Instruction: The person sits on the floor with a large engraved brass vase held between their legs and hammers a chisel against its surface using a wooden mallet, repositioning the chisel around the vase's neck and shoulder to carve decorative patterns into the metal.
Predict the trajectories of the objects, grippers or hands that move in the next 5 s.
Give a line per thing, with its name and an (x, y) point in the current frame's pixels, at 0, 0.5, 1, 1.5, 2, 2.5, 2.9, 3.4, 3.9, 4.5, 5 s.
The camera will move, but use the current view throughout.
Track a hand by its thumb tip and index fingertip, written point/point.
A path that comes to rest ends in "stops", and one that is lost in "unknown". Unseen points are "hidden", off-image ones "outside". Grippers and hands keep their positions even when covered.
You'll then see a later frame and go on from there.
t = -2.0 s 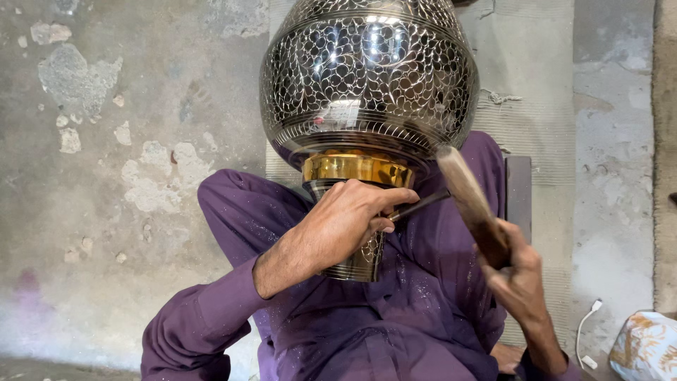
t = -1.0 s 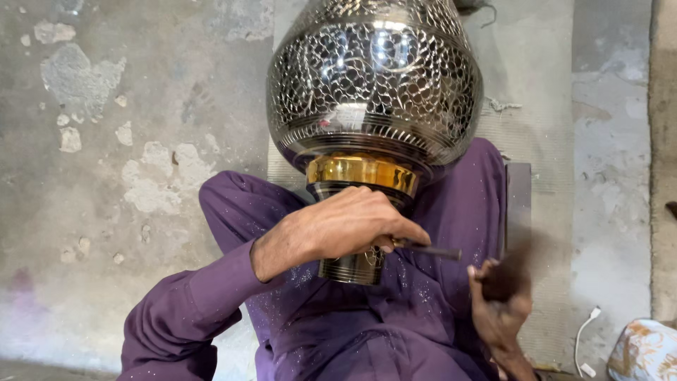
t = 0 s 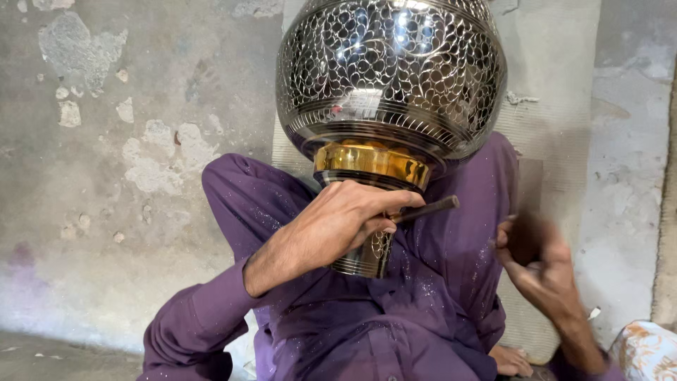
wooden mallet stick: (527, 220) (527, 113) (469, 159) (432, 147) (478, 134) (487, 160) (534, 160) (531, 166) (531, 209) (534, 232) (476, 192)
thin dark metal chisel: (421, 212) (385, 186) (389, 193) (365, 186) (365, 178) (415, 198) (415, 198) (418, 208) (423, 221) (420, 230) (410, 212)
left hand: (395, 228)/(417, 196) (384, 219)/(384, 178) (382, 219)/(387, 177) (372, 219)/(360, 180) (375, 214)/(367, 170) (395, 226)/(414, 186) (395, 225)/(415, 183) (398, 231)/(416, 194) (397, 239)/(423, 209) (388, 240)/(420, 215) (389, 233)/(412, 193)
right hand: (497, 244)/(510, 221) (529, 190)/(564, 136) (531, 196)/(521, 138) (520, 179)/(482, 130) (503, 199)/(522, 154) (493, 216)/(521, 177) (496, 217)/(513, 184) (492, 229)/(510, 193) (486, 247)/(507, 210) (493, 243)/(518, 217) (508, 225)/(513, 190)

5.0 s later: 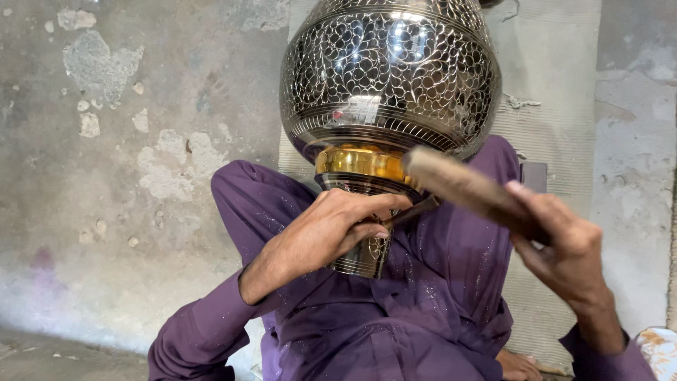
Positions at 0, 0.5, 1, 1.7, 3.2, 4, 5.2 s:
wooden mallet stick: (478, 195) (484, 141) (435, 158) (436, 161) (473, 200) (555, 215) (411, 167)
thin dark metal chisel: (409, 214) (382, 195) (370, 194) (363, 198) (411, 214) (420, 235) (360, 210)
left hand: (389, 235)/(411, 196) (378, 226)/(380, 186) (371, 228)/(366, 189) (371, 234)/(359, 192) (393, 238)/(413, 199) (392, 249)/(421, 221) (368, 237)/(354, 203)
right hand: (512, 228)/(515, 192) (521, 199)/(523, 142) (526, 193)/(482, 147) (511, 186)/(474, 142) (505, 244)/(505, 203) (490, 250)/(506, 231) (509, 184)/(457, 143)

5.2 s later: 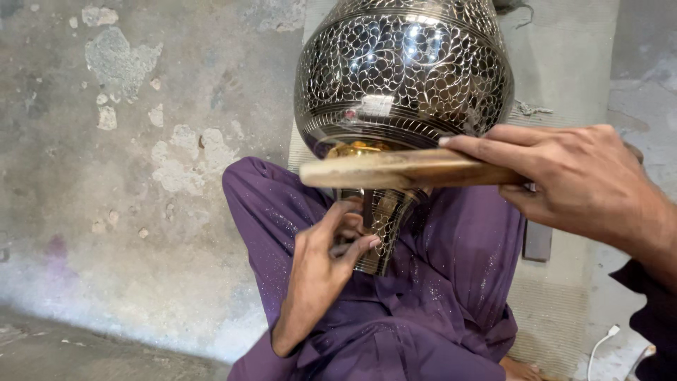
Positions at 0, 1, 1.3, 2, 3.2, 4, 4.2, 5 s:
wooden mallet stick: (420, 169) (433, 149) (462, 154) (518, 141) (551, 231) (470, 208) (529, 142) (422, 185)
thin dark metal chisel: (368, 210) (355, 214) (379, 202) (401, 205) (425, 236) (402, 223) (395, 215) (353, 223)
left hand: (375, 237)/(363, 202) (371, 238)/(351, 203) (383, 231)/(375, 191) (393, 233)/(397, 189) (391, 248)/(427, 220) (389, 241)/(404, 204) (381, 240)/(387, 199) (368, 247)/(350, 210)
right hand: (518, 189)/(468, 146) (506, 179)/(470, 124) (536, 193)/(509, 143) (516, 210)/(524, 165) (502, 252)/(522, 234) (510, 236)/(502, 199) (505, 219)/(515, 169) (514, 183)/(469, 159)

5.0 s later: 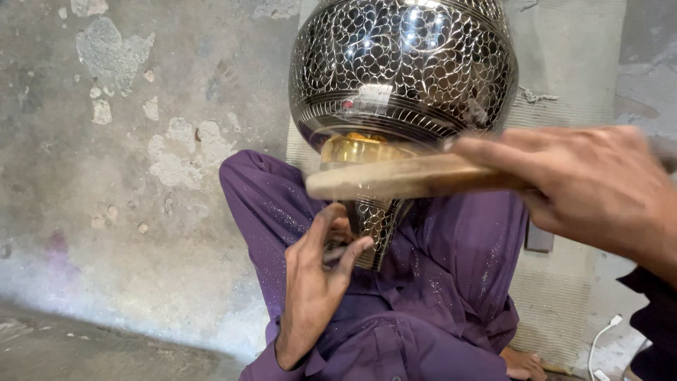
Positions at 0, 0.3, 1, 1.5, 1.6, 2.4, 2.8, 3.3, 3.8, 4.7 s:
wooden mallet stick: (423, 177) (449, 174) (455, 187) (482, 158) (515, 122) (506, 205) (550, 224) (529, 292) (480, 197) (466, 163)
thin dark metal chisel: (352, 217) (362, 210) (387, 212) (396, 211) (397, 210) (413, 215) (422, 229) (427, 258) (393, 210) (377, 213)
left hand: (368, 241)/(349, 204) (375, 238)/(361, 198) (384, 234)/(384, 194) (387, 237)/(390, 191) (387, 237)/(390, 191) (386, 240)/(407, 203) (391, 247)/(421, 215) (390, 253)/(433, 240) (384, 240)/(387, 198) (375, 244)/(371, 202)
right hand: (517, 174)/(471, 150) (547, 191)/(506, 145) (517, 210)/(506, 168) (519, 213)/(520, 162) (512, 210)/(525, 174) (504, 252)/(507, 210) (496, 259)/(515, 238) (482, 293)/(496, 283) (502, 244)/(513, 203) (529, 198)/(522, 148)

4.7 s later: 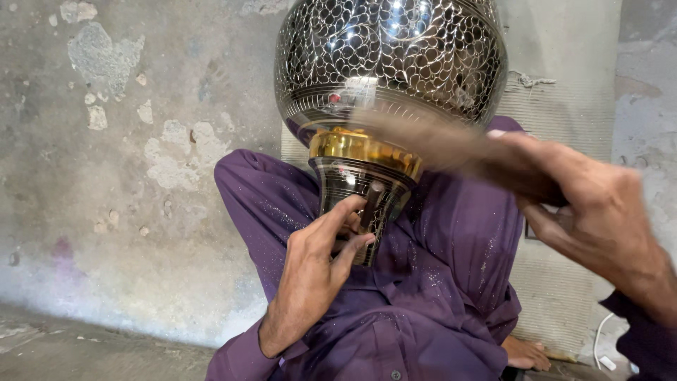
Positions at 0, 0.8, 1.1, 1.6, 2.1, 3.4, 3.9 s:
wooden mallet stick: (460, 153) (471, 164) (459, 192) (478, 208) (482, 243) (563, 79) (520, 134)
thin dark metal chisel: (370, 207) (379, 218) (378, 217) (397, 214) (406, 213) (411, 151) (415, 152)
left hand: (369, 239)/(364, 197) (376, 242)/(372, 209) (379, 240)/(372, 203) (385, 240)/(394, 198) (385, 229)/(410, 193) (396, 181)/(408, 135) (394, 181)/(411, 138)
right hand: (526, 186)/(515, 136) (521, 226)/(512, 160) (529, 215)/(503, 175) (525, 241)/(517, 203) (505, 284)/(508, 242) (523, 182)/(541, 168) (545, 182)/(566, 157)

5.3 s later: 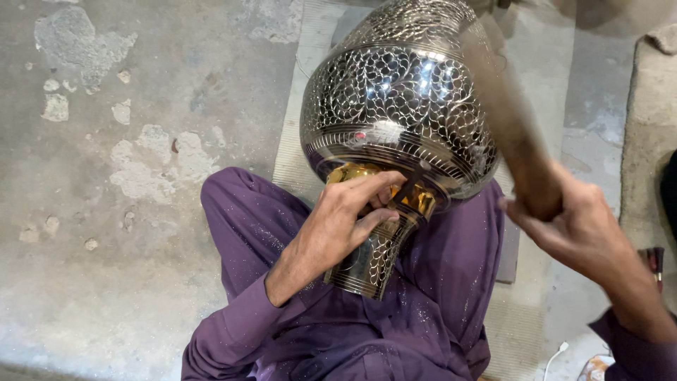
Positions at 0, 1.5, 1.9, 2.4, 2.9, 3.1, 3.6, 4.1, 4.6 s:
wooden mallet stick: (513, 122) (547, 98) (504, 131) (521, 161) (480, 154) (537, 100) (498, 127) (494, 148) (496, 133)
thin dark metal chisel: (406, 187) (405, 183) (413, 188) (409, 187) (403, 182) (401, 180) (403, 181) (405, 183) (397, 176)
left hand: (397, 216)/(404, 177) (396, 214)/(400, 170) (395, 213)/(409, 173) (396, 210)/(404, 172) (397, 211)/(401, 168) (395, 212)/(397, 168) (393, 208)/(398, 166) (391, 207)/(401, 171) (389, 208)/(391, 166)
right hand: (502, 211)/(515, 176) (520, 183)/(542, 144) (561, 189)/(562, 132) (533, 205)/(534, 175) (557, 207)/(535, 150) (537, 181)/(552, 124) (535, 184)/(550, 120) (566, 190)/(542, 127) (564, 175)/(539, 108)

